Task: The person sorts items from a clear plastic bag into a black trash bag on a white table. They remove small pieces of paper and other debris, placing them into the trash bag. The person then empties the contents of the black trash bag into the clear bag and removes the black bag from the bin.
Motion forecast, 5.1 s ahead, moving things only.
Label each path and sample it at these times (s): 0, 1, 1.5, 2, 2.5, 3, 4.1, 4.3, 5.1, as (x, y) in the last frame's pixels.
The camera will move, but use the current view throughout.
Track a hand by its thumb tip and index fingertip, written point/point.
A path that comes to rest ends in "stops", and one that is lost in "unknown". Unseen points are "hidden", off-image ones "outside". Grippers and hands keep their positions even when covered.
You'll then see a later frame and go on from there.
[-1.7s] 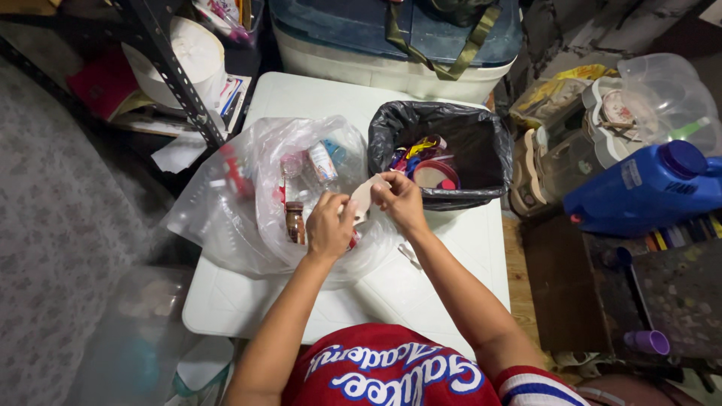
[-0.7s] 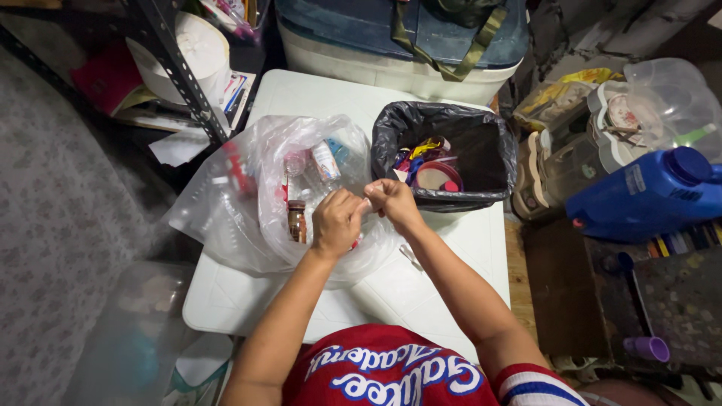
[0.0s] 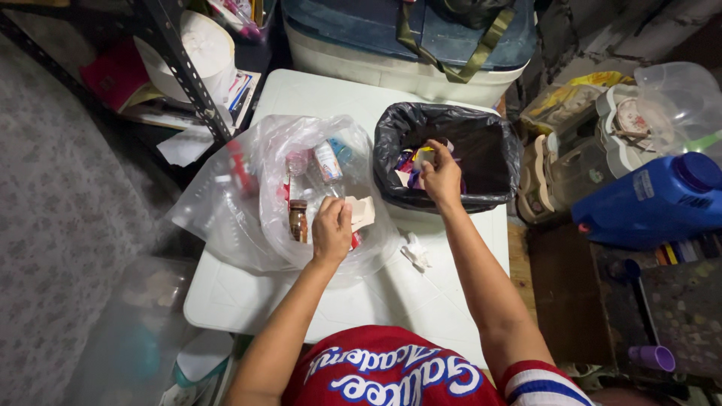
beige cardboard piece: (360, 212) (361, 212) (362, 220) (367, 221) (368, 225) (359, 221) (435, 151) (431, 152) hidden
small beige cardboard scrap: hidden hidden hidden hidden (395, 196) (432, 157) hidden hidden hidden
left hand: (349, 205)/(348, 206) (357, 213)/(346, 195) (366, 218)/(360, 213) (367, 215)/(362, 216) (364, 215)/(359, 217) (350, 217)/(351, 215) (345, 251)/(343, 243) (346, 246)/(344, 237) (356, 226)/(353, 213)
right hand: (424, 165)/(428, 146) (432, 161)/(435, 150) (370, 210)/(372, 208) (372, 199)/(372, 205) (401, 178)/(401, 179) (446, 155)/(448, 142) (441, 162)/(446, 143) (437, 162)/(442, 145) (419, 170)/(413, 161)

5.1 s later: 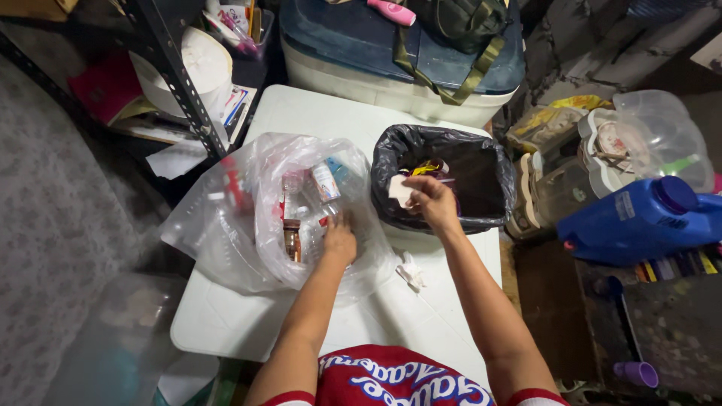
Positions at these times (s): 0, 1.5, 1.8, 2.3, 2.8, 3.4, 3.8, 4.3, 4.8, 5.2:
beige cardboard piece: (400, 191) (365, 240) (366, 244) (367, 238) (350, 248) (356, 244) (360, 236) (423, 178) hidden hidden
left hand: (349, 246)/(346, 232) (361, 236)/(357, 238) (364, 239)/(360, 243) (357, 236)/(349, 240) (345, 244)/(343, 237) (353, 248)/(348, 240) (354, 244)/(348, 242) (331, 253)/(325, 248) (311, 257)/(303, 251) (315, 265)/(306, 251)
right hand: (413, 192)/(407, 183) (365, 220)/(364, 229) (366, 218)/(367, 232) (381, 207)/(375, 217) (435, 182)/(440, 169) (399, 206)/(395, 214) (368, 239)/(368, 239) (431, 186)/(432, 173) (435, 183)/(436, 180) (416, 204)/(417, 203)

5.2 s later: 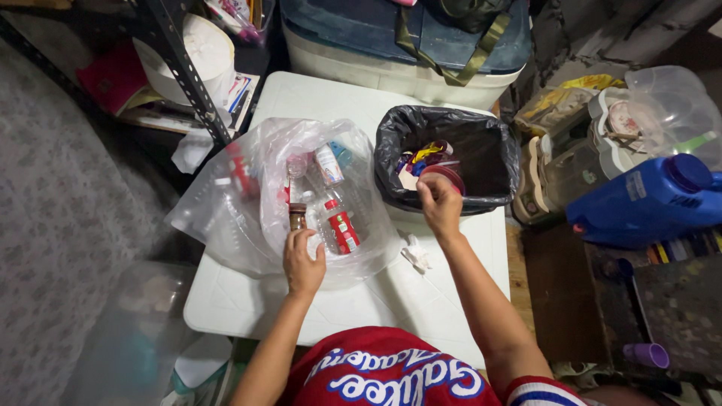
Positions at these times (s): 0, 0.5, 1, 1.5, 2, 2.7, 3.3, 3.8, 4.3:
clear plastic bag of bottles: (290, 201) (290, 202) (289, 206) (290, 187) (275, 150) (280, 182) (279, 169) (286, 175) (290, 182)
left hand: (321, 246)/(312, 232) (290, 252)/(272, 222) (284, 236)/(244, 212) (281, 218)/(267, 195) (235, 186)/(208, 177) (272, 220)/(240, 202) (270, 219)/(234, 194) (325, 240)/(314, 217) (326, 242)/(326, 211)
right hand: (420, 185)/(421, 184) (374, 242)/(377, 217) (362, 242)/(373, 215) (353, 207)/(346, 179) (342, 157)/(345, 119) (345, 201)/(344, 168) (343, 189)/(323, 165) (359, 206)/(361, 209) (362, 232)/(348, 212)

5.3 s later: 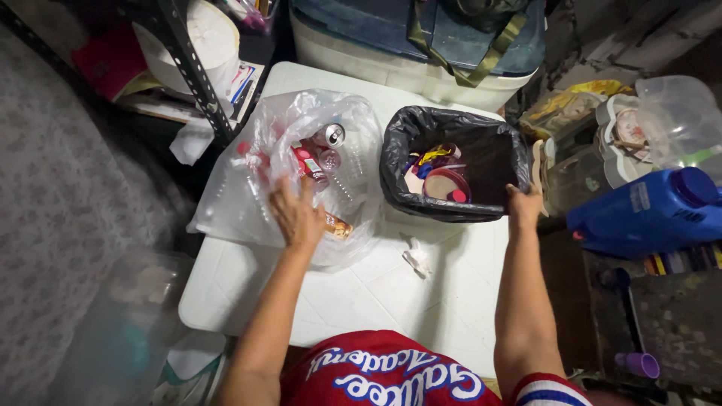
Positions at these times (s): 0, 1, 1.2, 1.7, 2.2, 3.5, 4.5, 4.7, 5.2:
bin with black liner: (456, 164) (450, 169) (428, 165) (410, 142) (407, 129) (400, 114) (444, 136) (428, 146) (448, 166)
left hand: (322, 208)/(310, 183) (311, 216)/(291, 197) (315, 213)/(306, 197) (317, 207)/(318, 200) (315, 209)/(315, 200) (317, 214)/(307, 206) (304, 234)/(276, 221) (379, 255)/(378, 225) (360, 223)/(354, 196)
right hand: (507, 182)/(522, 178) (511, 193)/(529, 180) (482, 183)/(497, 176) (409, 179)/(423, 174) (391, 190)/(399, 189) (406, 197)/(404, 202) (471, 191)/(484, 188) (468, 192)/(481, 189) (488, 202)/(504, 197)

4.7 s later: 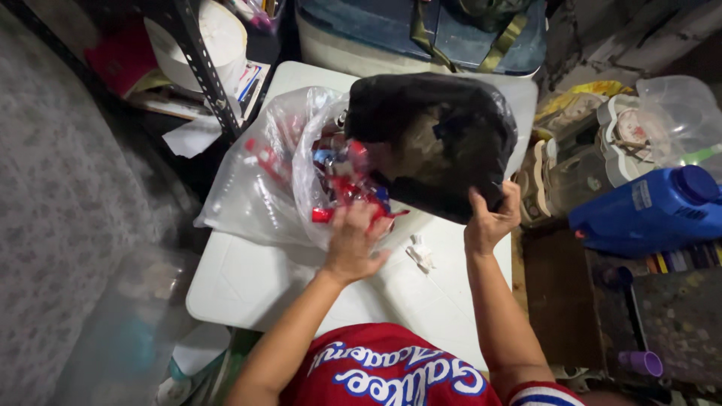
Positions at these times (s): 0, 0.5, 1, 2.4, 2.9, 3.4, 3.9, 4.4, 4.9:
bin with black liner: (434, 144) (453, 166) (479, 176) (477, 213) (468, 220) (459, 218) (467, 219) stops
bunch of cardboard scraps: (417, 184) (417, 184) (417, 184) (417, 184) (417, 184) (417, 184) (417, 184) (425, 208) hidden
left hand: (383, 252)/(382, 223) (363, 222)/(357, 196) (371, 229)/(370, 195) (348, 280)/(344, 260) (400, 259)/(390, 244) (409, 260)/(392, 240) (422, 258)/(403, 239) (428, 259)/(408, 238) (427, 269)/(405, 245)
right hand: (472, 191)/(485, 189) (491, 201)/(506, 197) (531, 220)/(543, 216) (470, 280)/(482, 275) (442, 289)/(445, 290) (459, 286)/(448, 301) (505, 240)/(512, 238) (436, 228)/(429, 199) (424, 239)/(414, 215)

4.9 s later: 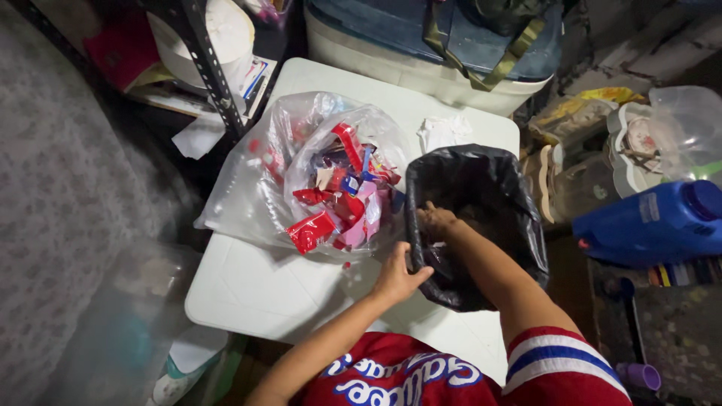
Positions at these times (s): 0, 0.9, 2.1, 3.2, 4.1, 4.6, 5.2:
bunch of cardboard scraps: hidden hidden (319, 187) (369, 195) stops
red wrapper: (312, 231) (312, 231) (312, 231) (329, 272) (395, 256) (431, 159) (339, 206)
left hand: (430, 271)/(409, 245) (439, 248)/(419, 231) (298, 187)/(288, 182) (335, 291)/(308, 262) (367, 257)/(370, 251) (363, 184)/(364, 165) (312, 204)/(301, 193)
right hand: (427, 238)/(418, 213) (476, 178)/(488, 182) (321, 214)/(313, 182) (439, 246)/(440, 242) (363, 304)/(390, 240) (407, 168)/(416, 155) (326, 215)/(320, 197)

